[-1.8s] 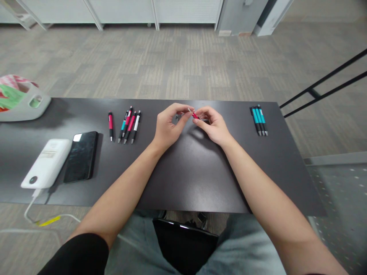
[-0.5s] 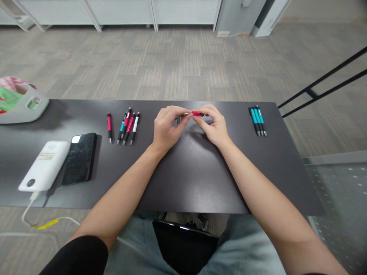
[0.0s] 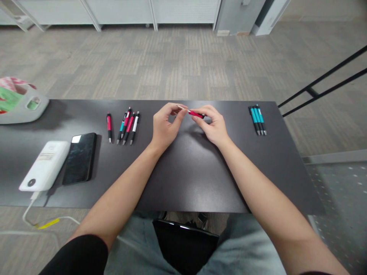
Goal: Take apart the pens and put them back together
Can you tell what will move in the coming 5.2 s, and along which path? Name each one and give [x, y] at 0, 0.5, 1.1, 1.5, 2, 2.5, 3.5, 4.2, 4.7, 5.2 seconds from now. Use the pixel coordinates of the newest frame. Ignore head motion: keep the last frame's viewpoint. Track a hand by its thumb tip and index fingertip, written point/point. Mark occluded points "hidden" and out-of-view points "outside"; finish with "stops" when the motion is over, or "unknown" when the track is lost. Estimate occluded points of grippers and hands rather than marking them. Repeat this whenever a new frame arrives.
white ink refill: [183, 108] [182, 107] [190, 99] [190, 99] [185, 104] [181, 107] [181, 108] [182, 110] stops
left hand: [188, 108]/[186, 112] [190, 108]/[187, 113] [181, 124]/[182, 119] [184, 125]/[183, 122] [174, 95]/[168, 98] [173, 94]/[166, 96] [177, 95]/[169, 97] [179, 100]/[171, 100] [183, 106]/[175, 97] [184, 104]/[173, 97]
right hand: [190, 116]/[187, 113] [188, 117]/[187, 113] [192, 113]/[190, 108] [191, 114]/[190, 108] [190, 116]/[189, 113] [187, 118]/[186, 117] [187, 119]/[185, 116] stops

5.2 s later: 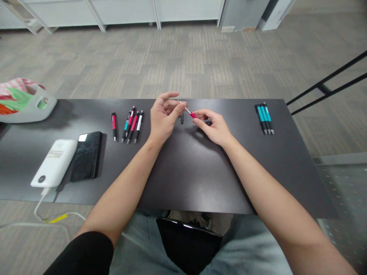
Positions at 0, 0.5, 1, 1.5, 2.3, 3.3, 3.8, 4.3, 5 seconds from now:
white ink refill: [188, 110] [186, 107] [184, 114] [185, 108] [185, 108] [193, 102] [188, 108] [185, 110] hidden
black pen grip: [182, 118] [182, 118] [182, 118] [182, 118] [182, 118] [184, 110] [170, 101] [175, 101] [190, 109]
left hand: [189, 103]/[177, 95] [196, 106]/[183, 98] [186, 97]/[175, 95] [178, 94]/[170, 95] [177, 93]/[169, 94] [188, 119]/[183, 105] [168, 91]/[162, 91] [174, 92]/[167, 93] [192, 104]/[181, 105]
right hand: [190, 120]/[188, 117] [189, 119]/[188, 117] [187, 123]/[185, 120] [189, 119]/[190, 117] [189, 119]/[190, 117] [192, 116]/[194, 113] [191, 119]/[190, 116] [189, 120]/[189, 118] [190, 117]/[192, 115]

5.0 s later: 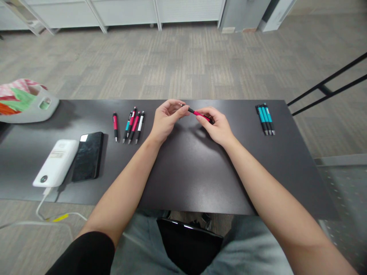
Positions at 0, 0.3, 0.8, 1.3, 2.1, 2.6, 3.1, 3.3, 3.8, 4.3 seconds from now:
black pen grip: [191, 110] [191, 110] [192, 111] [193, 113] [193, 114] [191, 112] [195, 113] [198, 103] [193, 109] [191, 112]
small metal pen tip: [180, 117] [180, 117] [180, 117] [180, 117] [180, 117] [180, 117] [180, 117] [180, 117] [180, 102] [185, 108]
left hand: [193, 104]/[182, 106] [192, 102]/[183, 106] [192, 105]/[185, 107] [196, 104]/[186, 107] [195, 107]/[187, 108] [193, 107]/[186, 107] [195, 110]/[188, 106] [189, 120]/[179, 106] [182, 98]/[177, 100] [193, 104]/[183, 107]
right hand: [191, 117]/[193, 116] [196, 113]/[196, 118] [193, 117]/[196, 117] [197, 111]/[195, 120] [195, 112]/[195, 124] [192, 117]/[196, 120] [197, 111]/[197, 123] [200, 105]/[201, 117] [191, 116]/[199, 117] [190, 118]/[197, 118]

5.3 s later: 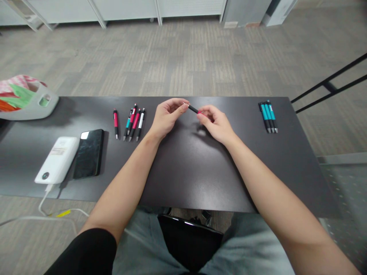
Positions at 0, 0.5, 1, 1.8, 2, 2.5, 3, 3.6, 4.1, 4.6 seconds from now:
red pen barrel: [200, 113] [200, 114] [201, 114] [198, 122] [198, 123] [202, 108] [242, 93] [276, 100] [257, 106] [255, 110]
black pen grip: [193, 109] [193, 110] [197, 109] [192, 114] [192, 115] [193, 103] [228, 93] [269, 115] [261, 122] hidden
small metal pen tip: [188, 105] [188, 106] [193, 106] [189, 109] [188, 110] [186, 101] [219, 94] [263, 126] [262, 129] hidden
left hand: [196, 103]/[187, 105] [192, 105]/[188, 104] [195, 107]/[191, 105] [190, 102]/[187, 109] [194, 100]/[187, 110] [190, 96]/[187, 99] [199, 111]/[189, 100] [199, 112]/[194, 111] [202, 115]/[197, 116] [198, 114]/[198, 117]
right hand: [193, 113]/[198, 118] [195, 111]/[196, 121] [197, 107]/[199, 120] [194, 108]/[195, 127] [191, 108]/[194, 129] [200, 106]/[208, 109] [226, 91]/[231, 92] [261, 100]/[271, 105] [251, 111]/[259, 104] [259, 117]/[260, 120]

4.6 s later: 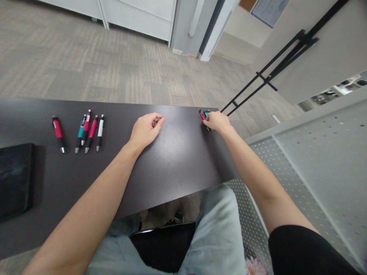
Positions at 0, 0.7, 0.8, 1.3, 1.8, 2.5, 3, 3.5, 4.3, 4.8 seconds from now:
teal pen: [80, 134] [80, 134] [80, 134] [80, 134] [80, 134] [80, 134] [80, 134] [112, 123] [153, 110] [159, 116]
left hand: [164, 119]/[163, 123] [164, 120]/[164, 123] [164, 120]/[164, 123] [165, 120]/[164, 123] [165, 121]/[164, 125] [141, 108]/[144, 108] [57, 119]/[55, 122] [88, 127]/[78, 135] [163, 110]/[142, 89] [166, 116]/[150, 102]
right hand: [206, 121]/[207, 123] [207, 121]/[209, 122] [207, 122]/[208, 122] [206, 122]/[208, 124] [209, 121]/[210, 122] [169, 116]/[169, 120] [167, 116]/[166, 120] [166, 117]/[168, 120] [164, 113]/[169, 118] [163, 114]/[168, 119]

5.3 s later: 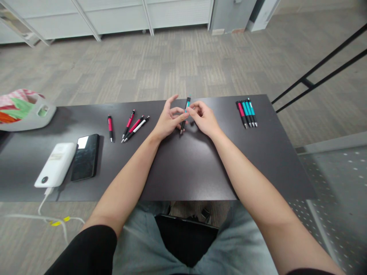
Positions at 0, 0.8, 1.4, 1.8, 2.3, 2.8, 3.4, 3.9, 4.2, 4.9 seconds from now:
teal pen: [186, 113] [186, 109] [185, 111] [187, 110] [189, 109] [193, 106] [184, 113] [180, 108] stops
left hand: [191, 114]/[180, 97] [177, 97]/[176, 101] [173, 100]/[176, 100] [174, 99]/[177, 99] [171, 97]/[174, 97] [177, 118]/[179, 117] [180, 99]/[185, 98] [177, 97]/[180, 101] [178, 92]/[180, 100] [178, 93]/[172, 105]
right hand: [180, 107]/[190, 111] [182, 106]/[189, 112] [180, 111]/[186, 116] [181, 112]/[187, 112] [182, 112]/[188, 111] [187, 102]/[189, 110] [179, 106]/[184, 118] [177, 103]/[182, 117] [176, 105]/[181, 117] [173, 107]/[180, 115]

